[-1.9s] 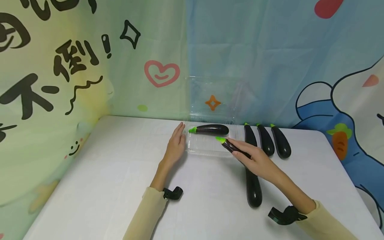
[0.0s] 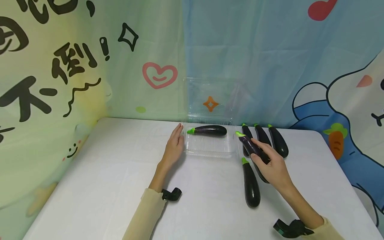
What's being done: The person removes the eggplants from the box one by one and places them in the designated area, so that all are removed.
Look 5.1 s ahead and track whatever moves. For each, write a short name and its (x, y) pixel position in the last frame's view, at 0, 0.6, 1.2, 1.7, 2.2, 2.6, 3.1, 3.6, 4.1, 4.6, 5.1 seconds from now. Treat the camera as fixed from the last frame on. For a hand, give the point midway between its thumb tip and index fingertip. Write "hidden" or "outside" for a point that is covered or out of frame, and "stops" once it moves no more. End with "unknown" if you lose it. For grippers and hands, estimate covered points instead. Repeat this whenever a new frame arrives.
dark purple eggplant with green stem: (254, 149) (259, 152) (262, 158) (269, 164) (274, 171) (275, 175) (271, 176) (269, 177) (269, 179) (268, 182) (268, 184)
right hand: (255, 146) (262, 151) (265, 155) (274, 161) (280, 167) (277, 173) (274, 174) (271, 174) unknown

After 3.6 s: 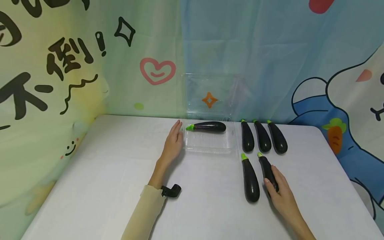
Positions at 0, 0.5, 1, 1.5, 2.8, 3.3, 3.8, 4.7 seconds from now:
dark purple eggplant with green stem: (268, 173) (268, 176) (268, 178) stops

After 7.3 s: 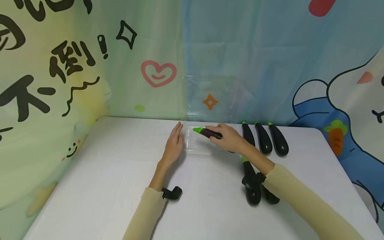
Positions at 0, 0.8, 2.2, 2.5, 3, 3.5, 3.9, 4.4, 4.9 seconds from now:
dark purple eggplant with green stem: (213, 135) (240, 145) (290, 166) (292, 170) (289, 177) (286, 177) stops
right hand: (212, 131) (243, 143) (292, 162) (295, 168) (293, 172) stops

